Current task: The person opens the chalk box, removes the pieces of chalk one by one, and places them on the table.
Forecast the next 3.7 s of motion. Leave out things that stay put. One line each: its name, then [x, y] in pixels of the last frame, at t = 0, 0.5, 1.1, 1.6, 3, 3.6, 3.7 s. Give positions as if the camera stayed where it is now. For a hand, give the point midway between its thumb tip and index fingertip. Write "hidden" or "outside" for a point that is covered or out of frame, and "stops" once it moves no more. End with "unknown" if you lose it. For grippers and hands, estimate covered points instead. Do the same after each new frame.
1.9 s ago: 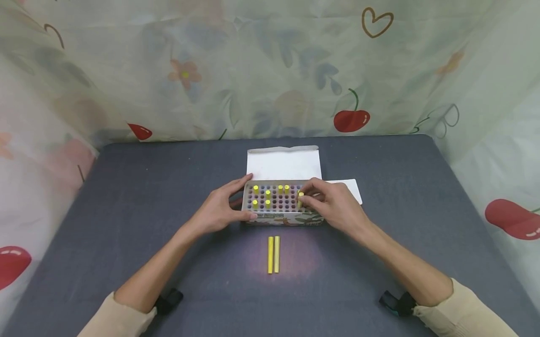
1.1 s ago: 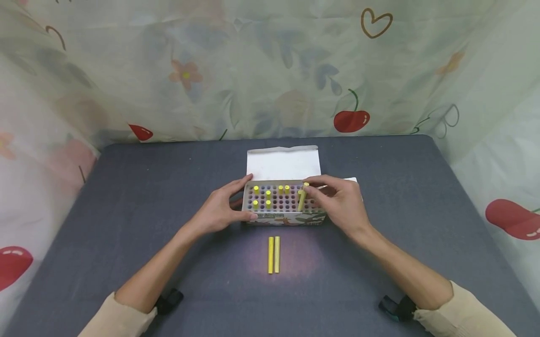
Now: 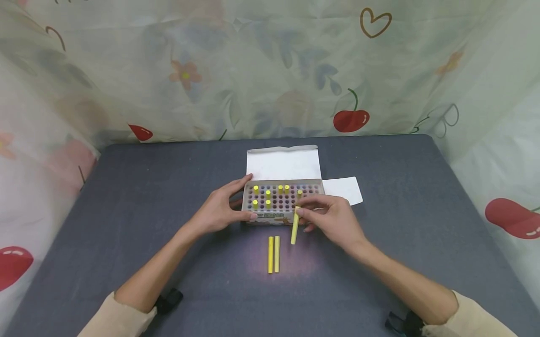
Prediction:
pale yellow chalk stick: [295, 226] [291, 241] [287, 254] [281, 255] stops
right hand: [295, 208] [291, 222] [286, 235] [286, 235] [289, 222] [297, 202] [299, 198]

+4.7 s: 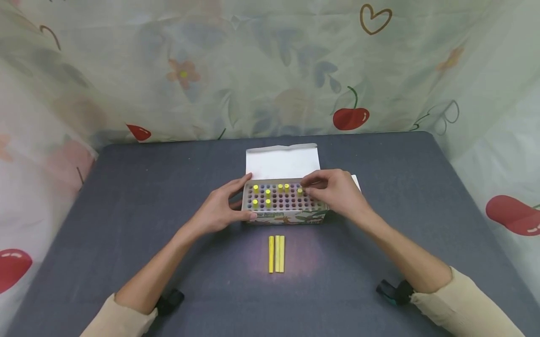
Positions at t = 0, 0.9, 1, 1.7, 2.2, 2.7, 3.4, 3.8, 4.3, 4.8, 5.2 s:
dull yellow chalk stick: [300, 192] [300, 192] [300, 190] [299, 188] [301, 184] [305, 197] [304, 218] [302, 230] [298, 243] [295, 249] [294, 252]
right hand: [302, 189] [296, 193] [296, 191] [297, 185] [298, 173] [301, 180] [301, 201] [299, 212] [295, 224] [293, 231] [291, 235]

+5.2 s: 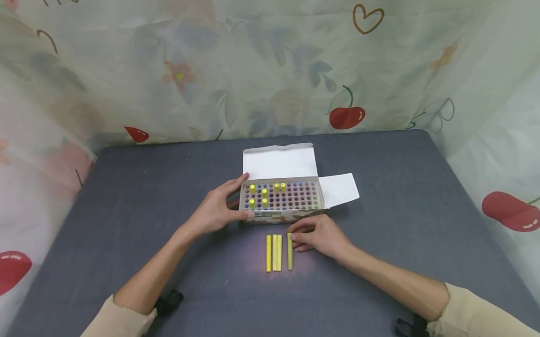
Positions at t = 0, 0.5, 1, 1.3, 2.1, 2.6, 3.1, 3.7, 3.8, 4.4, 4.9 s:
right hand: [288, 234] [289, 234] [289, 235] [287, 230] [291, 204] [290, 188] [288, 182] [285, 187] [284, 187] [283, 189] [286, 181]

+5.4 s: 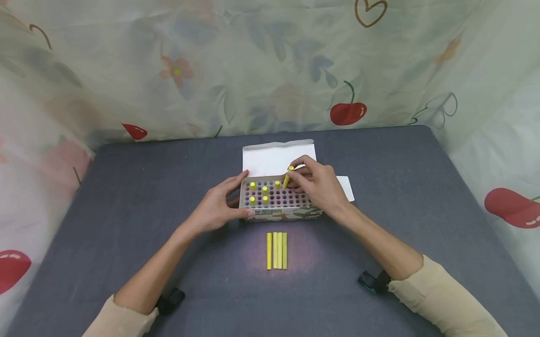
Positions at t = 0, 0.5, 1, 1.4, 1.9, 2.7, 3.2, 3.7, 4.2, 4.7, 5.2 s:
bright yellow chalk stick: [288, 178] [292, 179] [294, 198] [297, 214] [297, 230] [293, 247] stops
right hand: [287, 173] [291, 169] [293, 184] [294, 198] [295, 213] [291, 229] [290, 231] [292, 232] [291, 233] [287, 214] [285, 185]

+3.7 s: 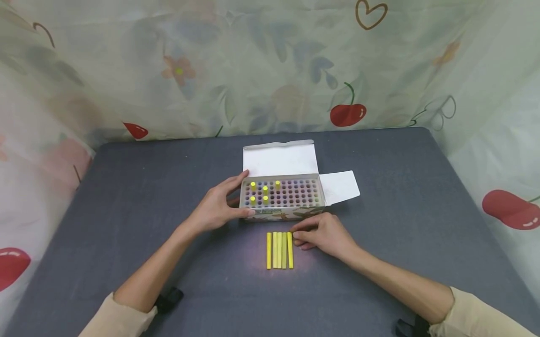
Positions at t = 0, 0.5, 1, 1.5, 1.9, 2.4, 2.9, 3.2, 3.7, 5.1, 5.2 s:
bright yellow chalk stick: [278, 184] [278, 184] [278, 184] [278, 184] [278, 184] [277, 185] [277, 184] [279, 183] [280, 180] [290, 186] [291, 191]
right hand: [291, 232] [291, 233] [287, 214] [285, 185] [279, 183] [275, 184] [275, 185] [278, 182] [279, 176] [289, 175] [290, 179]

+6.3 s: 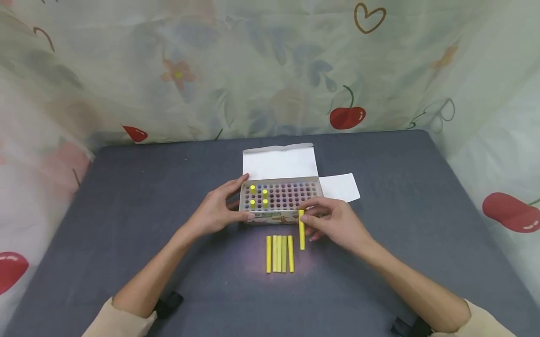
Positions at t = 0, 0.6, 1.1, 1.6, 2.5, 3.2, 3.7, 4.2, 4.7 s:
bright yellow chalk stick: [302, 229] [302, 242] [300, 248] [299, 252] stops
right hand: [297, 214] [299, 226] [297, 232] [297, 234] [295, 231] [289, 212] [278, 197] [269, 189] [264, 191]

